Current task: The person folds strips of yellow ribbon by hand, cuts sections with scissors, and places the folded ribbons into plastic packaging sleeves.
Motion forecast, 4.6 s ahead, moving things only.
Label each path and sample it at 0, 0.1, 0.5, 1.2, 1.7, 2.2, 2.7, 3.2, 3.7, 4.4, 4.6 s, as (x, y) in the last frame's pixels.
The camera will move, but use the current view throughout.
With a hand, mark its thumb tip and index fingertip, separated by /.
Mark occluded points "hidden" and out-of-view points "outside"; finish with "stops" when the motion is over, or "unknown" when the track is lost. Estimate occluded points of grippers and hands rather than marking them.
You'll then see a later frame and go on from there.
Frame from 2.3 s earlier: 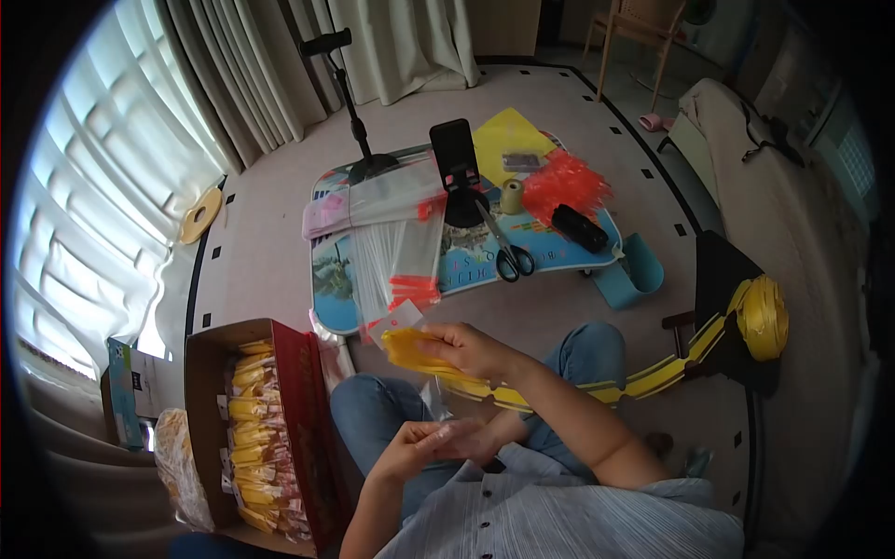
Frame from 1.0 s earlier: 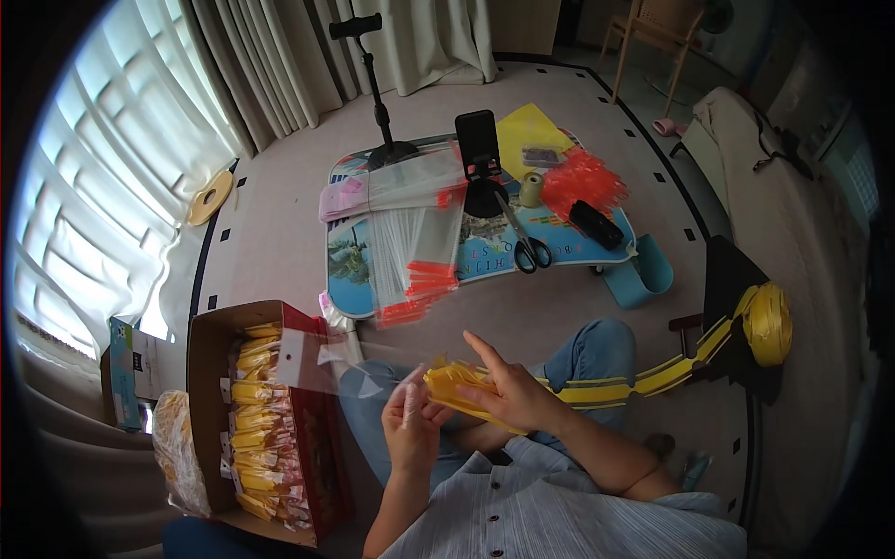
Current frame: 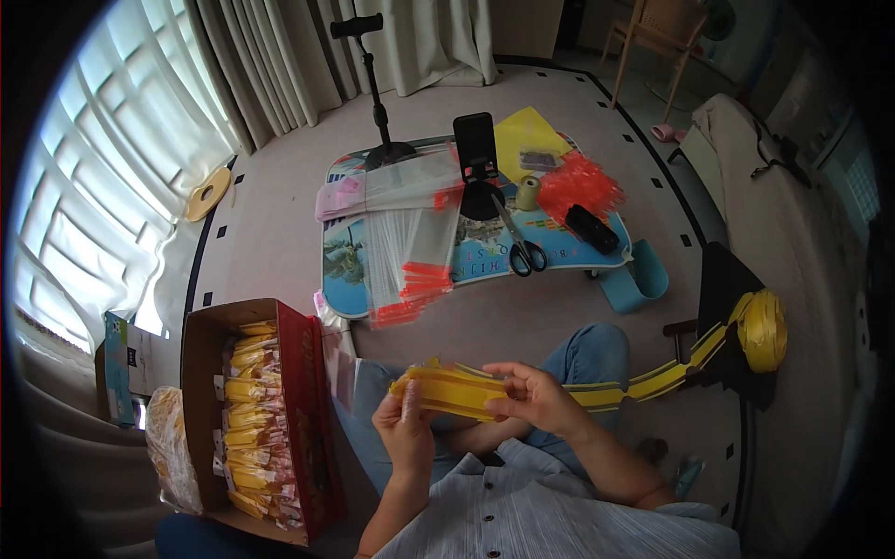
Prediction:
folded yellow ribbon bundle: (450, 391) (456, 391) (442, 393) (423, 393) (410, 400) (399, 413) (386, 406) (333, 399) (314, 392) (240, 488) hidden
clear plastic sleeve with white header: (364, 383) (364, 386) (361, 391) (370, 372) (362, 389) (361, 403) (365, 404) (322, 398) (307, 391) (238, 488) hidden
long yellow ribbon strip: (654, 382) (654, 382) (654, 382) (654, 382) (654, 382) (654, 382) (654, 382) (654, 382) (654, 382) (503, 391) (476, 406)
left hand: (408, 385)/(418, 378) (412, 386)/(423, 378) (396, 386)/(409, 377) (453, 398)/(471, 386) (419, 389)/(443, 367) (399, 404)/(426, 376) (406, 396)/(426, 372) (352, 399)/(371, 364) (330, 407)/(309, 386) (321, 448)/(277, 417) (381, 452)/(377, 377)
right hand: (490, 402)/(485, 364) (491, 401)/(490, 371) (493, 426)/(473, 392) (485, 413)/(469, 407) (475, 418)/(461, 412) (472, 426)/(460, 422) (455, 420)/(448, 414) (458, 404)/(457, 366) (441, 380)/(443, 353) (431, 407)/(430, 401) (376, 432)/(374, 423)

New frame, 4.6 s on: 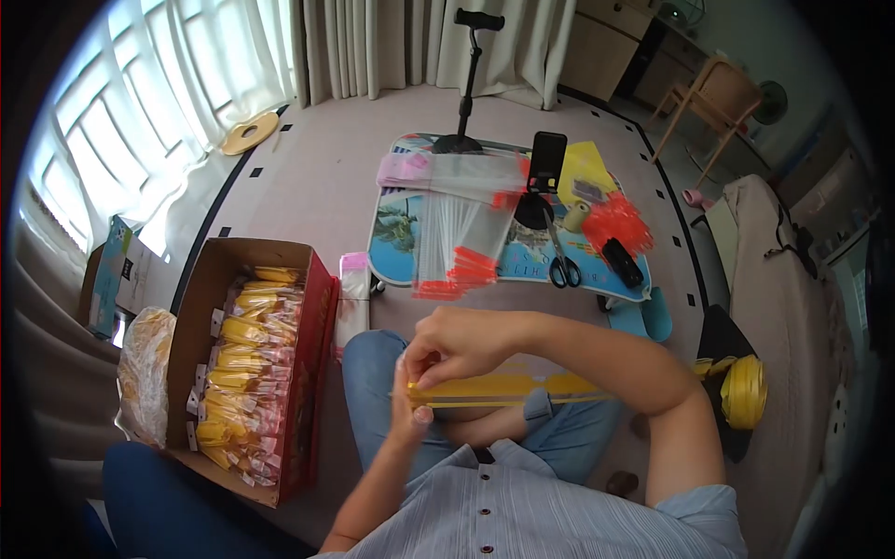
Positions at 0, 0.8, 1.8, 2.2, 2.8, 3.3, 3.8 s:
long yellow ribbon strip: (510, 389) (466, 396) (549, 407) (451, 397) (554, 405) (495, 399) (489, 391)
folded yellow ribbon bundle: hidden (314, 375) (426, 377) (287, 369) (431, 390) (356, 367) (273, 363)
left hand: (422, 413)/(423, 341) (278, 364)/(292, 328) (426, 373)/(442, 341) (249, 348)/(266, 330) (421, 386)/(451, 349) (330, 354)/(358, 330) (251, 347)/(263, 332)
right hand: (426, 390)/(421, 382) (471, 368)/(477, 389) (415, 346)/(394, 328) (474, 387)/(478, 401) (406, 385)/(410, 374) (414, 337)/(412, 349) (460, 386)/(466, 386)

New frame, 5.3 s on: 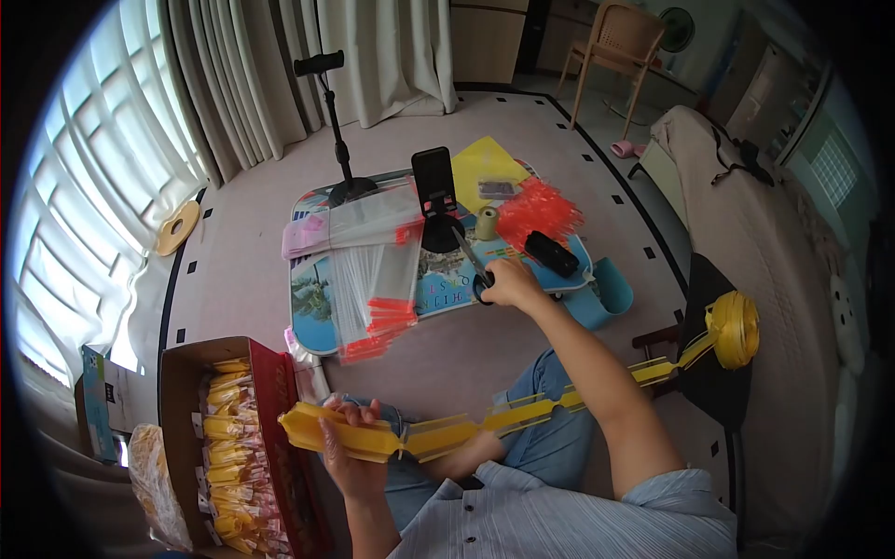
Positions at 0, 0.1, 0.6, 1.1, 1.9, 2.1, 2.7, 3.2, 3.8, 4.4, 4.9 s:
long yellow ribbon strip: (520, 414) (516, 412) (502, 411) (501, 421) (577, 393) stops
black-handled scissors: (477, 267) (485, 274) (442, 479) (404, 469) (488, 277) stops
folded yellow ribbon bundle: (340, 435) (333, 435) (320, 426) (330, 437) (338, 435) (363, 436) (358, 454) (335, 446) (327, 452) (382, 415) (453, 373)
left hand: (320, 421)/(335, 402) (315, 424)/(329, 405) (296, 421)/(306, 396) (307, 436)/(310, 399) (308, 422)/(321, 389) (332, 415)/(347, 383) (321, 431)/(322, 396) (306, 438)/(322, 413) (313, 449)/(327, 415) (336, 393)/(365, 395) (385, 285)/(386, 281)
right hand: (491, 291)/(493, 279) (492, 297)/(493, 286) (462, 512)/(439, 479) (417, 506)/(402, 470) (446, 335)/(440, 327) (432, 448)/(412, 450) (416, 462)/(410, 454) (402, 453)/(399, 429) (382, 449)/(388, 437) (391, 405)/(388, 387) (462, 365)/(465, 368)

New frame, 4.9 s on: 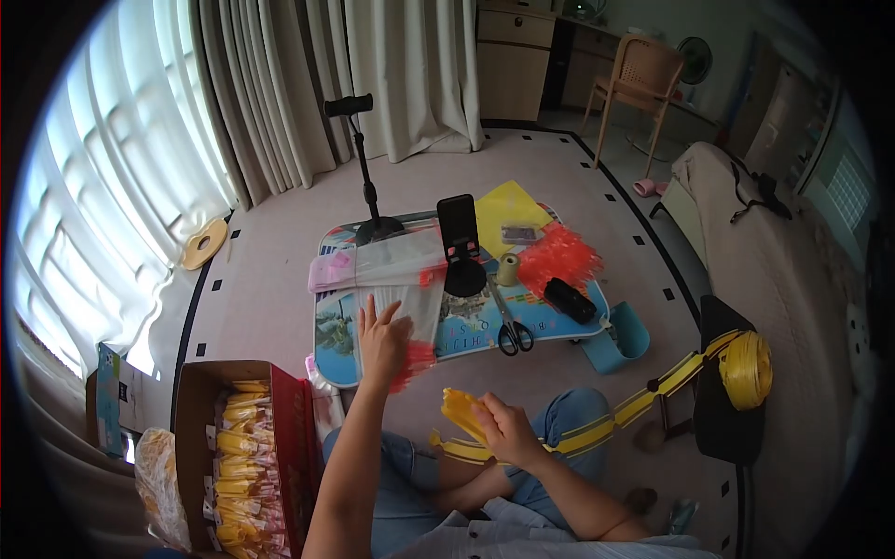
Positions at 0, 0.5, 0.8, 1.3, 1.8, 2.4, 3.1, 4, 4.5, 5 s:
folded yellow ribbon bundle: (467, 415) (462, 385) (433, 416) (465, 423) (440, 373) (428, 412) (418, 451) (411, 446) (409, 448) (406, 457)
clear plastic sleeve with white header: hidden (450, 384) (421, 412) (401, 385) (414, 383) (338, 411) (339, 422) (337, 426) (350, 421) (370, 441)
left hand: (407, 327)/(408, 323) (441, 434)/(438, 416) (438, 461)/(447, 454) (419, 385)/(419, 378) (423, 403)/(433, 407) (352, 409)/(369, 402) (370, 432)/(382, 411) (367, 431)/(381, 421) (385, 434)/(405, 430) (400, 444)/(417, 423)
right hand: (475, 408)/(479, 411) (458, 376)/(446, 378) (431, 405)/(430, 410) (469, 408)/(465, 412) (441, 360)/(442, 368) (435, 398)/(444, 410) (424, 437)/(438, 387) (452, 461)/(459, 398) (464, 467)/(450, 458) (460, 471)/(449, 467)

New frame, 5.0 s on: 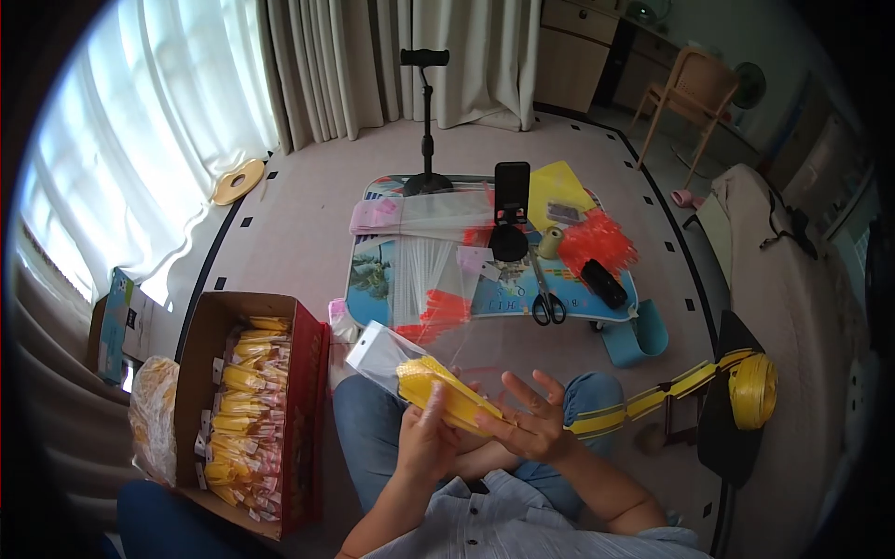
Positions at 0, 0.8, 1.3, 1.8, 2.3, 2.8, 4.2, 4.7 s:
long yellow ribbon strip: (598, 421) (598, 421) (598, 421) (598, 421) (537, 427) (468, 436) (506, 443) (419, 438)
yellow ribbon roll: (754, 390) (754, 390) (754, 390) (754, 390) (754, 390) (736, 402) (743, 404) (746, 402)
folded yellow ribbon bundle: (447, 397) (414, 411) (406, 421) (354, 399) (226, 459) (226, 486) hidden hidden
clear plastic sleeve with white header: (413, 376) (385, 404) (388, 414) (346, 395) (226, 459) (226, 486) hidden hidden
folded yellow ribbon bundle: hidden hidden hidden hidden hidden hidden (414, 433) (281, 421)
left hand: (433, 389)/(451, 372) (459, 415)/(478, 382) (440, 418)/(473, 390) (361, 390)/(386, 365) (217, 452)/(181, 462) (388, 460)/(372, 394) (413, 440)/(430, 394) (247, 407)/(259, 387)
right hand: (488, 426)/(479, 420) (480, 435)/(469, 425) (472, 437)/(462, 433) (479, 419)/(476, 405) (504, 427)/(510, 422) (422, 443)/(417, 436) (383, 421)/(387, 413) (456, 423)/(470, 435)

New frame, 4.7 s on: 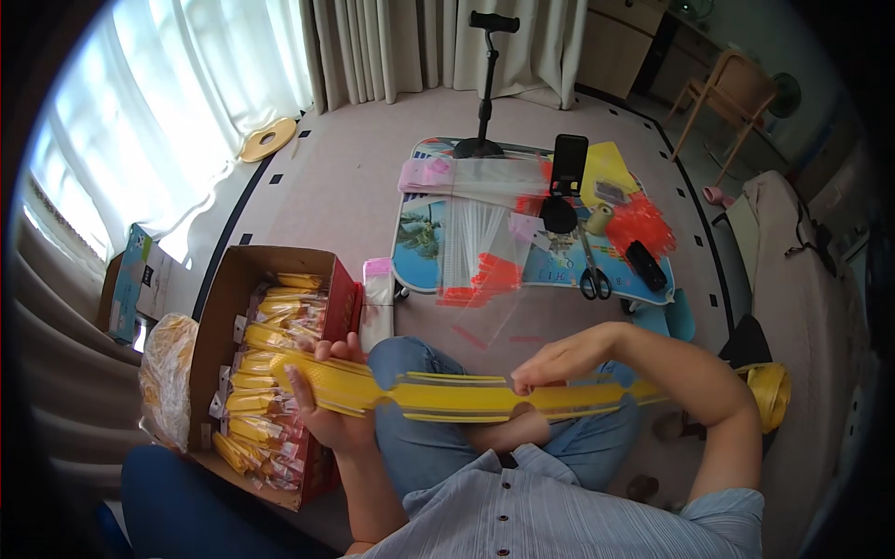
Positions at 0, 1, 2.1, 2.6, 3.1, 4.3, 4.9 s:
long yellow ribbon strip: (503, 401) (517, 402) (595, 411) (605, 413) (590, 408) (600, 415) (600, 415)
black-handled scissors: (590, 267) (590, 267) (590, 267) (594, 263) (525, 438) (609, 250) (625, 262)
folded yellow ribbon bundle: (329, 383) (383, 374) (481, 391) (463, 381) (431, 362) (449, 373) (459, 398)
left hand: (290, 367)/(306, 345) (348, 356)/(373, 336) (491, 384)/(485, 352) (448, 362)/(468, 347) (407, 351)/(422, 319) (422, 352)/(447, 326) (419, 362)/(437, 320)
right hand: (520, 388)/(528, 403) (492, 360)/(479, 371) (490, 352)/(484, 339) (602, 289)/(603, 279) (530, 469)/(514, 435) (573, 292)/(570, 287) (515, 420)/(508, 409)

